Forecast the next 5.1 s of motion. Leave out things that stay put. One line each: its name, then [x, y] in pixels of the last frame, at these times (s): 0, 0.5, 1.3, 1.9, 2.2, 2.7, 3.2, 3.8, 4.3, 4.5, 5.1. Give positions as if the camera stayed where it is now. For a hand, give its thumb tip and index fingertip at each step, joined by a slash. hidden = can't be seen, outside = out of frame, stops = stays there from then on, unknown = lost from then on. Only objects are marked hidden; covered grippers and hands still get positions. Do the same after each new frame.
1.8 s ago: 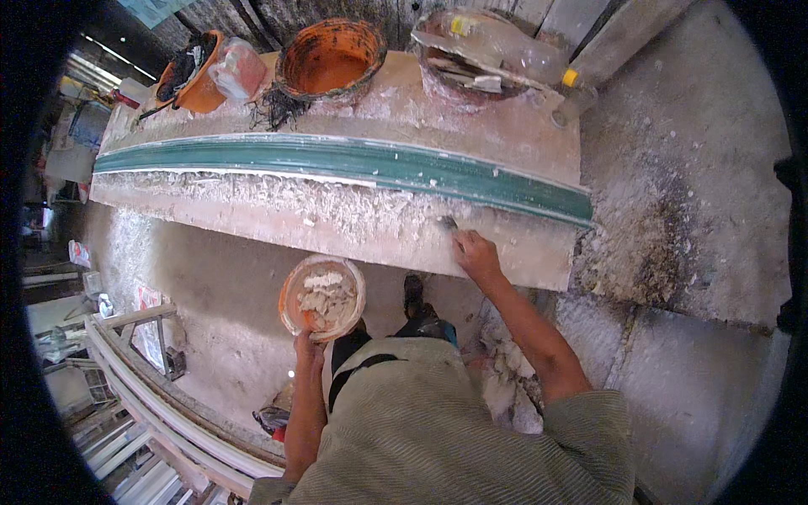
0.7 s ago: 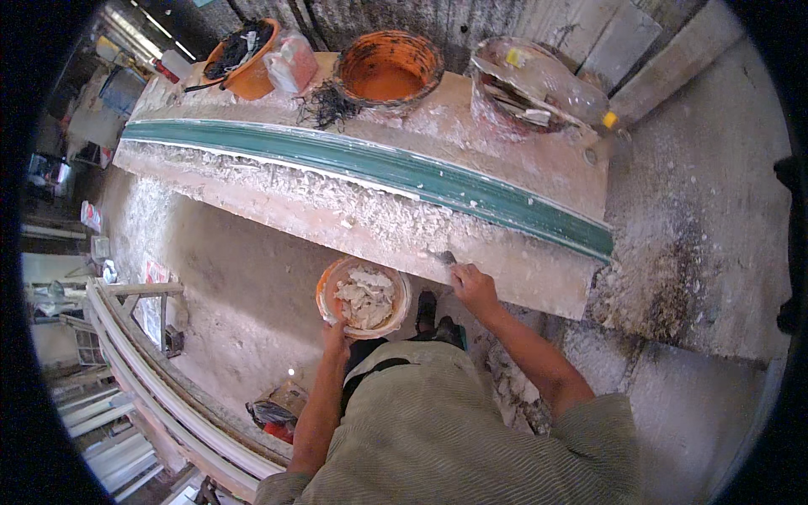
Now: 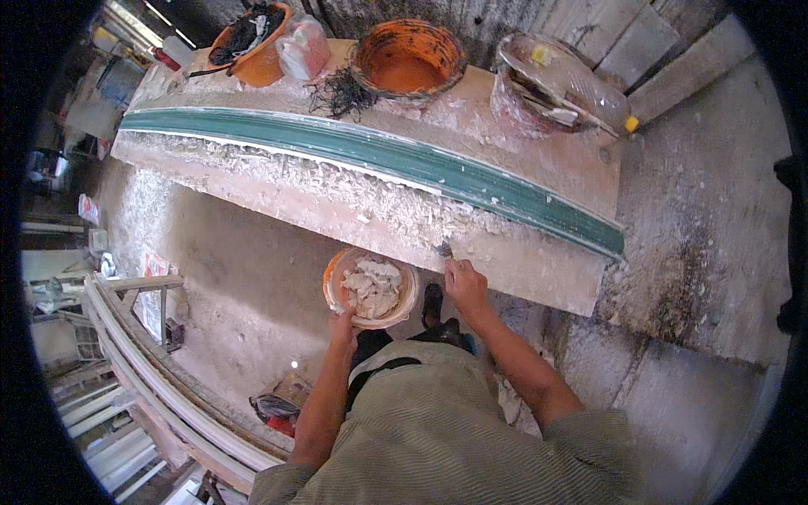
small orange bucket of plaster scraps: [371, 287] [365, 286] [347, 281] [329, 271] [329, 270] [329, 273] [321, 271] [314, 268] [309, 266] [304, 266] [290, 260]
metal putty scraper: [446, 252] [429, 233] [410, 240] [404, 214] [378, 242] [378, 216] [362, 213] [362, 198] [325, 198] [311, 199] [314, 187]
left hand: [353, 308]/[348, 299] [348, 310]/[342, 301] [327, 294]/[324, 285] [308, 282]/[309, 269] [308, 279]/[308, 270] [306, 285]/[307, 274] [300, 285]/[300, 275] [295, 282]/[296, 274] [291, 282]/[290, 273] [288, 281]/[287, 273] [274, 279]/[274, 273]
right hand: [441, 258]/[443, 252] [433, 246]/[434, 241] [406, 253]/[411, 251] [398, 214]/[405, 217] [375, 255]/[384, 251] [374, 229]/[380, 224] [359, 229]/[367, 230] [356, 200]/[363, 199] [322, 211]/[329, 206] [309, 218]/[314, 212] [315, 191]/[320, 191]

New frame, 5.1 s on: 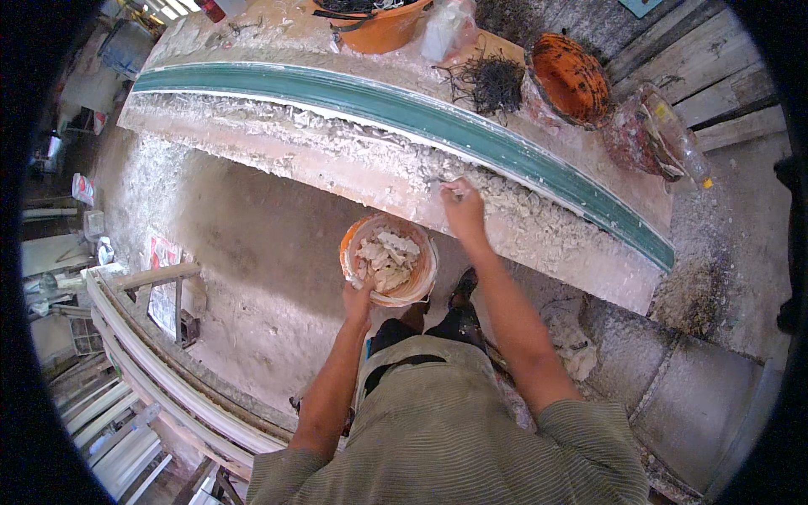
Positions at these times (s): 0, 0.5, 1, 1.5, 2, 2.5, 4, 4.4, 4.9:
small orange bucket of plaster scraps: [389, 260] [396, 266] [399, 263] [414, 265] [435, 272] [437, 277] [439, 277] [439, 275] [433, 268]
metal putty scraper: [442, 184] [423, 183] [456, 199] [595, 244] [589, 231] [593, 242] [562, 228] [528, 201] [524, 197]
left hand: [373, 282]/[364, 273] [380, 286]/[373, 279] [383, 283]/[374, 271] [398, 283]/[386, 270] [422, 287]/[411, 276] [425, 294]/[413, 283] [426, 295]/[414, 288] [427, 296]/[414, 288] [422, 291]/[408, 282]
right hand: [445, 190]/[447, 189] [422, 198]/[426, 193] [445, 202]/[449, 196] [598, 253]/[596, 249] [597, 243]/[595, 242] [602, 252]/[600, 246] [562, 237]/[561, 227] [537, 216]/[534, 205] [534, 208]/[534, 199]

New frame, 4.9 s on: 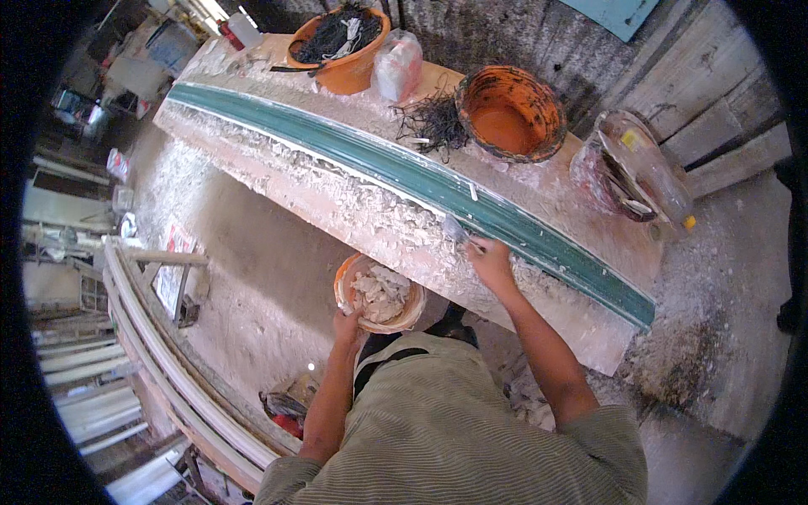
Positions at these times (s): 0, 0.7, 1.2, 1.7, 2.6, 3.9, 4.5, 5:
small orange bucket of plaster scraps: [379, 293] [349, 274] [347, 272] [342, 272] [326, 254] [304, 245] [287, 234] [277, 228]
metal putty scraper: [460, 234] [492, 258] [434, 224] [398, 208] [401, 208] [361, 189] [325, 161] [330, 165]
left hand: [362, 311]/[355, 301] [334, 289]/[330, 280] [330, 282]/[328, 275] [327, 283]/[322, 278] [312, 271]/[309, 262] [287, 248]/[286, 242] [272, 244]/[272, 239] [263, 241]/[264, 236]
right hand: [467, 245]/[472, 236] [486, 263]/[490, 251] [435, 238]/[438, 227] [404, 219]/[407, 210] [405, 219]/[414, 211] [359, 202]/[361, 190] [320, 167]/[331, 169] [329, 171]/[336, 176]

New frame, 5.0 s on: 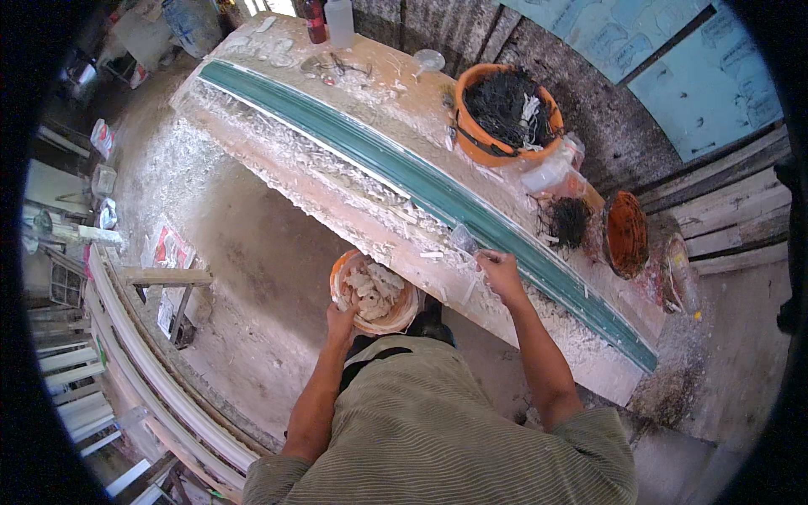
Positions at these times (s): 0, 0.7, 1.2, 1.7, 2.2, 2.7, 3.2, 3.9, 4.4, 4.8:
small orange bucket of plaster scraps: [374, 292] [328, 265] [282, 238] [248, 212] [230, 196] [206, 185] [216, 202] [256, 226] [369, 277] [412, 309]
metal putty scraper: [470, 245] [407, 189] [285, 135] [266, 120] [250, 112] [217, 88] [211, 117] [428, 302] [537, 388] [588, 382]
left hand: [359, 307]/[351, 297] [316, 285]/[308, 277] [267, 254]/[262, 250] [232, 226]/[230, 224] [215, 208]/[215, 208] [193, 200]/[193, 199] [199, 213]/[201, 210] [257, 225]/[262, 224] [361, 270]/[361, 269] [407, 293]/[406, 293]
right hand: [474, 255]/[471, 256] [410, 197]/[413, 206] [291, 140]/[299, 142] [264, 129]/[272, 131] [249, 116]/[257, 119] [215, 90]/[222, 93] [209, 128]/[217, 125] [415, 315]/[427, 312] [521, 395]/[525, 394] [579, 393]/[584, 388]

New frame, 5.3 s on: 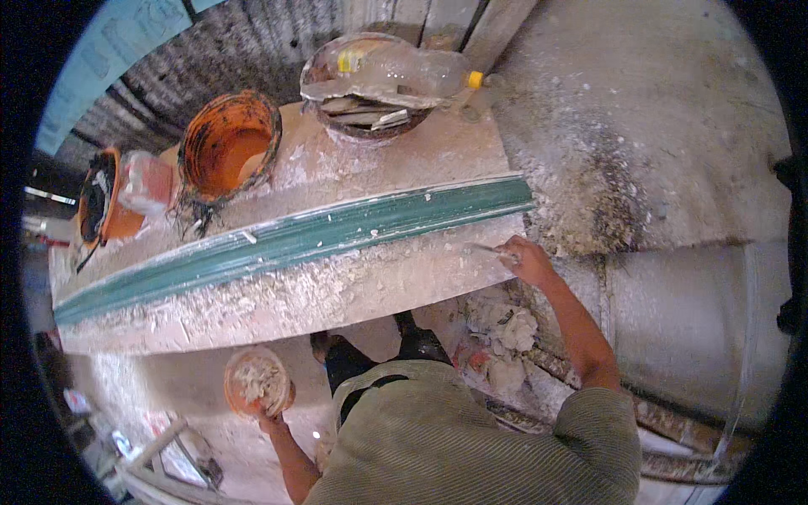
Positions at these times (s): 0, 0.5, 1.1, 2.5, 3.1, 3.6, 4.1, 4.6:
small orange bucket of plaster scraps: [258, 383] [346, 354] [357, 346] [334, 335] [335, 338] [321, 343] [326, 344] [328, 344]
metal putty scraper: [490, 250] [465, 255] [421, 257] [444, 261] [374, 265] [365, 290] [359, 260] [364, 254]
left hand: [256, 402]/[259, 394] [336, 382]/[327, 378] [351, 368]/[343, 365] [319, 350]/[316, 340] [319, 353]/[315, 344] [311, 356]/[304, 348] [319, 362]/[312, 355] [324, 366]/[316, 360]
right hand: [501, 260]/[497, 250] [473, 266]/[467, 254] [423, 269]/[419, 260] [433, 273]/[437, 271] [373, 278]/[377, 272] [368, 306]/[362, 290] [384, 270]/[377, 260] [386, 266]/[377, 259]

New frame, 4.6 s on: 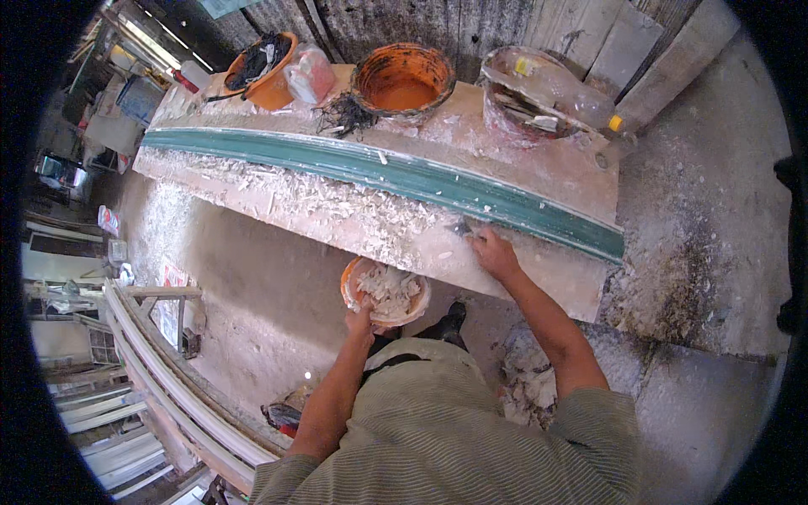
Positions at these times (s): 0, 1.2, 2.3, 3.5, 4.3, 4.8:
small orange bucket of plaster scraps: [385, 292] [383, 292] [385, 288] [360, 273] [362, 281] [368, 284]
metal putty scraper: [465, 230] [466, 245] [462, 241] [469, 248] [432, 232] [433, 232]
left hand: [370, 306]/[365, 300] [370, 304]/[365, 300] [371, 300]/[365, 290] [343, 277]/[347, 267] [351, 293]/[345, 280] [353, 291]/[352, 288]
right hand: [477, 250]/[473, 240] [471, 260]/[466, 250] [465, 258]/[465, 249] [461, 262]/[464, 266] [442, 257]/[443, 245] [439, 244]/[443, 237]

